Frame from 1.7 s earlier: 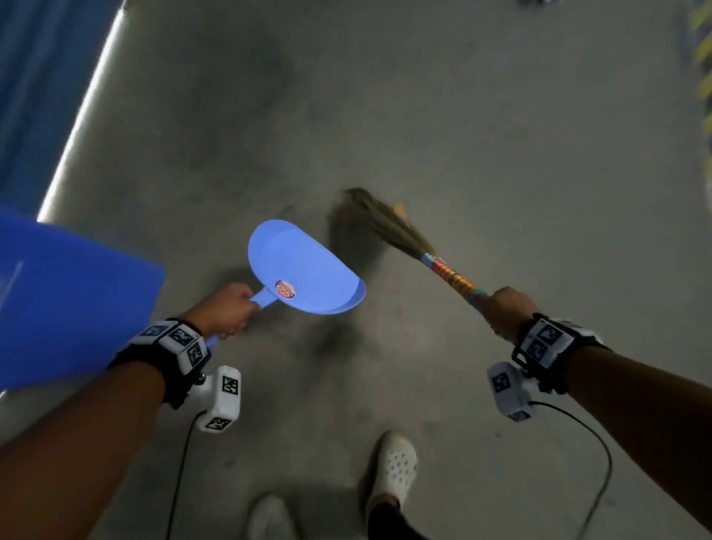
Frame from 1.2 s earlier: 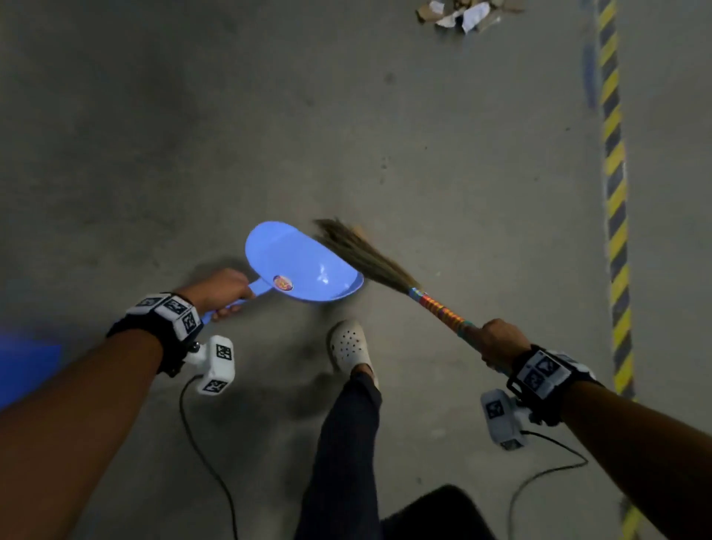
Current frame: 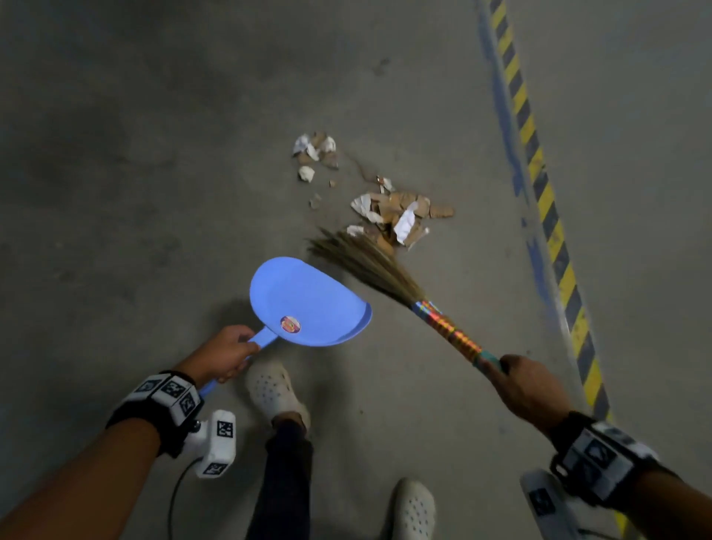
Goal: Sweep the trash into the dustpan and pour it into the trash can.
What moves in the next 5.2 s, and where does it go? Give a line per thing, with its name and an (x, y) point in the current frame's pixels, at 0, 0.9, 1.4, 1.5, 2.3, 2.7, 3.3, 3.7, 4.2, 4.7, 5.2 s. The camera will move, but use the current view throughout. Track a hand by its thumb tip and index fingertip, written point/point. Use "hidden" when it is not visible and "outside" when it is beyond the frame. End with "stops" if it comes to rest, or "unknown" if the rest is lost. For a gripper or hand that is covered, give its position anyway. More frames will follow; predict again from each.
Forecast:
blue plastic dustpan: (305, 305) (231, 169) (232, 160) (222, 164) (289, 194) (330, 202) (337, 216) (347, 218) (311, 274) (313, 315) (327, 279)
grass broom with colorful handle: (421, 306) (317, 178) (288, 194) (272, 195) (418, 222) (409, 240) (371, 242) (392, 239) (433, 275) (413, 310) (370, 307)
pile of cardboard and paper scraps: (395, 217) (395, 217) (395, 217) (395, 217) (395, 217) (381, 220) (352, 232) (355, 240) (326, 286) (326, 320) (334, 283)
left hand: (253, 344)/(253, 349) (183, 168)/(187, 171) (187, 144)/(187, 144) (181, 144)/(180, 143) (258, 189)/(254, 187) (304, 200)/(298, 205) (315, 224)/(309, 223) (321, 234)/(310, 237) (277, 303)/(272, 305) (289, 345)/(281, 347) (302, 298)/(294, 299)
right hand: (479, 356)/(502, 384) (327, 207)/(333, 227) (285, 237)/(289, 258) (273, 236)/(275, 253) (424, 261)/(415, 278) (412, 266)/(406, 292) (388, 276)/(384, 294) (402, 281)/(398, 302) (437, 319)/(429, 344) (416, 348)/(406, 371) (383, 350)/(377, 369)

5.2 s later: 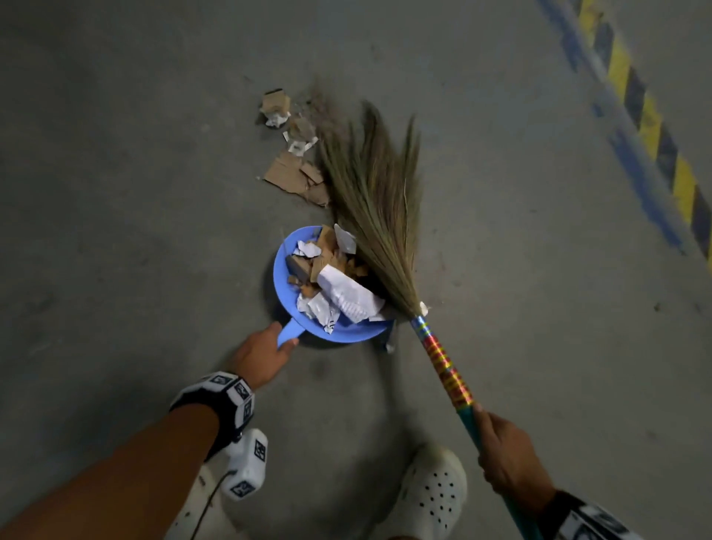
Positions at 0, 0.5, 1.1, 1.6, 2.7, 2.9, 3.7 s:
blue plastic dustpan: (326, 289) (303, 274) (204, 263) (190, 301) (259, 268) (263, 264) hidden
grass broom with colorful handle: (418, 323) (446, 316) (300, 138) (388, 266) (345, 290) (343, 290) hidden
pile of cardboard and paper scraps: (332, 281) (316, 270) (216, 255) (201, 292) (273, 253) (273, 249) hidden
left hand: (293, 338)/(280, 341) (265, 328)/(249, 341) (152, 328)/(140, 336) (125, 366)/(116, 372) (206, 294)/(201, 298) (216, 303)/(196, 308) unknown
right hand: (475, 404)/(470, 438) (515, 390)/(508, 419) (350, 179)/(381, 212) (449, 351)/(473, 372) (389, 357)/(391, 391) (393, 355)/(400, 391) unknown

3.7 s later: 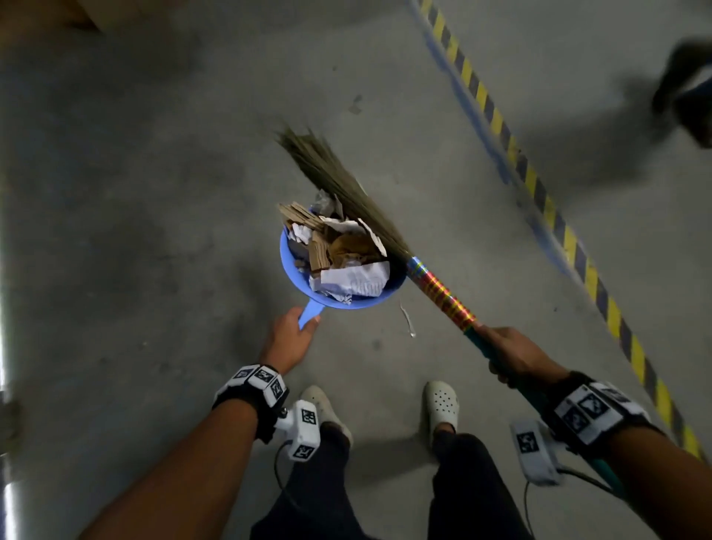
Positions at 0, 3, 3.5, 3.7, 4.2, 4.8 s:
blue plastic dustpan: (337, 265) hidden hidden hidden hidden outside
grass broom with colorful handle: (414, 266) hidden hidden hidden hidden outside
pile of cardboard and paper scraps: (337, 252) hidden outside outside outside hidden

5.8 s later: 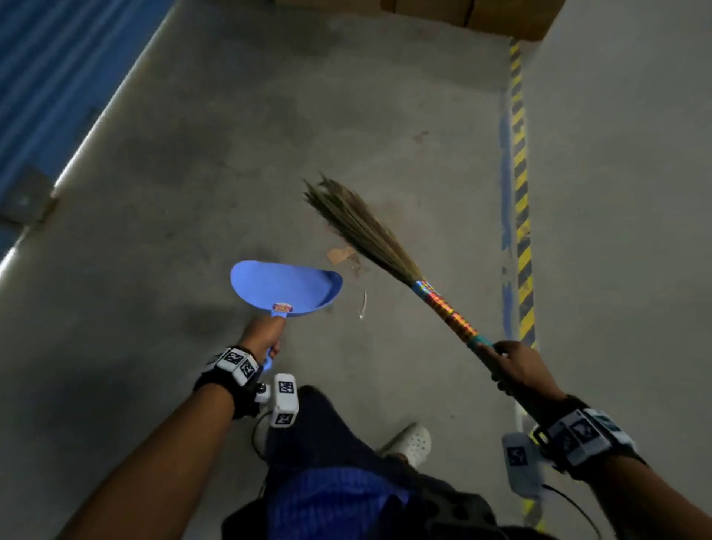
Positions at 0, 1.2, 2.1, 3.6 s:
blue plastic dustpan: (286, 287) (330, 324) (341, 278) (350, 275)
grass broom with colorful handle: (421, 287) (413, 278) (376, 217) (393, 263)
flat brown cardboard piece: (339, 255) (339, 255) (346, 242) (346, 276)
left hand: (288, 308)/(283, 328) (328, 360)/(320, 360) (333, 294)/(331, 299) (348, 294)/(340, 295)
right hand: (476, 341)/(492, 365) (447, 278)/(460, 284) (403, 218)/(413, 226) (425, 261)/(432, 270)

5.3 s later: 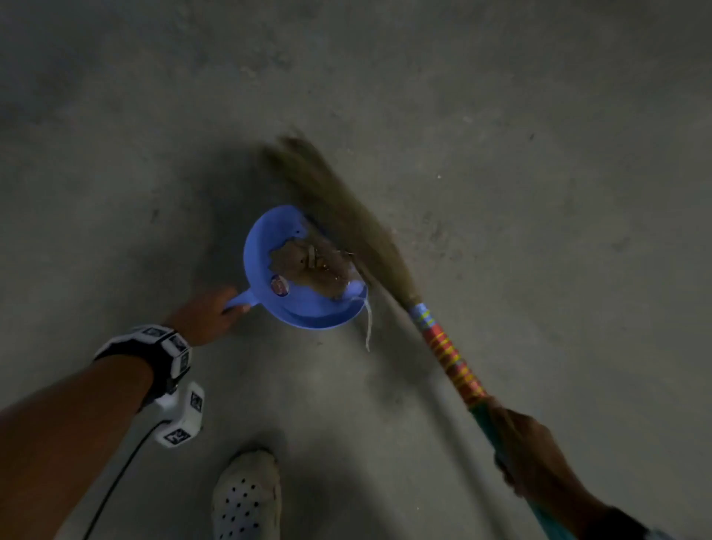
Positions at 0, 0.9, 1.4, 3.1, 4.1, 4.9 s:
blue plastic dustpan: (300, 271) (263, 267) (219, 260) (258, 359) (204, 417) outside
grass broom with colorful handle: (421, 315) (360, 307) (420, 278) hidden (364, 341) outside
flat brown cardboard piece: (309, 265) (278, 265) (230, 260) (266, 352) (214, 409) outside
left hand: (241, 308)/(234, 314) (217, 291)/(213, 285) (163, 306)/(161, 302) (202, 427)/(197, 424) (148, 507)/(141, 498) outside
right hand: (493, 403)/(485, 434) (436, 368)/(441, 405) (479, 345)/(480, 385) unknown

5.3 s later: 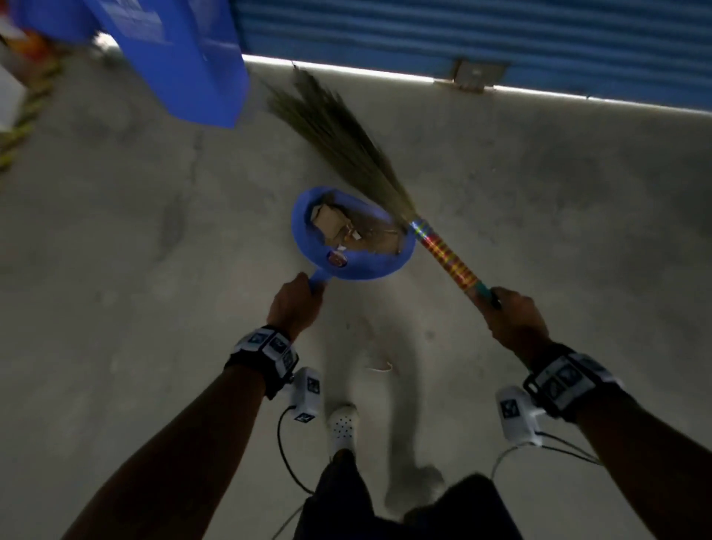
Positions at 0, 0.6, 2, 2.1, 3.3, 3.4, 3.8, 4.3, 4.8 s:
blue plastic dustpan: (352, 235) (304, 132) (314, 357) (325, 354) (334, 374) (336, 371) (335, 375) (300, 343) (78, 177)
grass broom with colorful handle: (418, 227) (352, 100) (415, 402) (411, 402) (369, 413) (385, 410) (362, 403) (336, 361) (148, 184)
flat brown cardboard piece: (350, 229) (304, 124) (322, 359) (333, 356) (344, 378) (345, 377) (344, 380) (295, 332) (54, 161)
left hand: (321, 276)/(307, 291) (278, 180)/(264, 196) (283, 369)/(277, 369) (300, 364)/(295, 361) (307, 379)/(300, 378) (306, 380)/(300, 380) (307, 388)/(301, 388) (275, 365)/(264, 375) (48, 211)/(38, 241)
right hand: (467, 289)/(488, 311) (402, 157)/(422, 172) (420, 445)/(416, 461) (415, 445)/(411, 460) (388, 456)/(379, 467) (395, 457)/(388, 468) (374, 441)/(373, 456) (355, 441)/(375, 416) (214, 223)/(255, 254)

